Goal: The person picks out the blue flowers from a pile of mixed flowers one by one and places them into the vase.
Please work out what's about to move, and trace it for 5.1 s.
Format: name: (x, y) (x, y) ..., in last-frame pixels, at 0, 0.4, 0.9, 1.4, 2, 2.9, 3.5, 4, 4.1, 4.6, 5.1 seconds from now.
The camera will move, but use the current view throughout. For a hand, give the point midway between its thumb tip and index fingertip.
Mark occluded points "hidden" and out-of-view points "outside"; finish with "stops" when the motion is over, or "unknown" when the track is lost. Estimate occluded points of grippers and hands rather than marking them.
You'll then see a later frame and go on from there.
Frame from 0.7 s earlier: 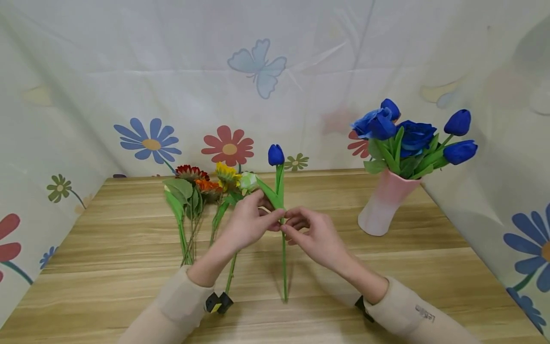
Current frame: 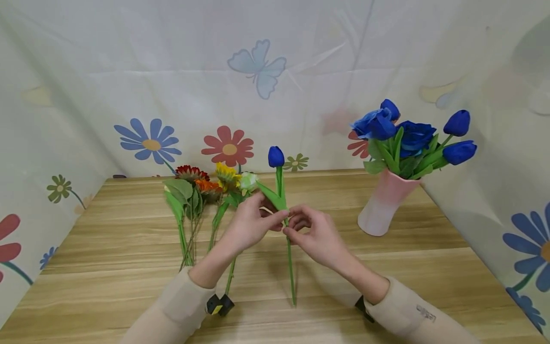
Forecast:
blue tulip with green stem: (282, 204) (289, 204) (304, 197) (312, 197) (313, 198) (308, 209) (324, 185) (360, 151) (369, 145) (380, 135) (406, 121)
left hand: (288, 208) (284, 207) (259, 202) (236, 204) (229, 206) (227, 208) stops
right hand: (288, 221) (296, 218) (312, 208) (322, 206) (329, 202) (329, 201) (347, 181) (375, 155) (382, 151) (390, 144) (405, 136)

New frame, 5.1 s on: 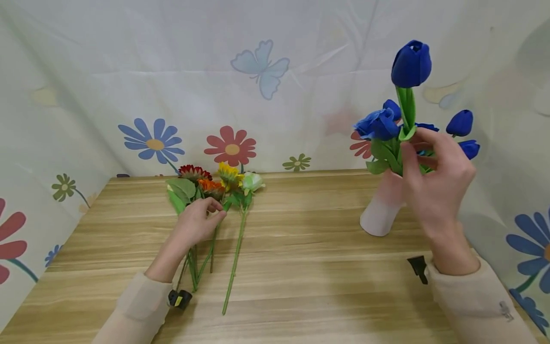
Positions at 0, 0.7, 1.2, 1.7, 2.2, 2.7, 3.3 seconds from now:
blue tulip with green stem: (408, 120) (406, 144) (408, 150) (410, 154) stops
right hand: (408, 135) (404, 163) (404, 156) (407, 159) (403, 167) (409, 163) (422, 150)

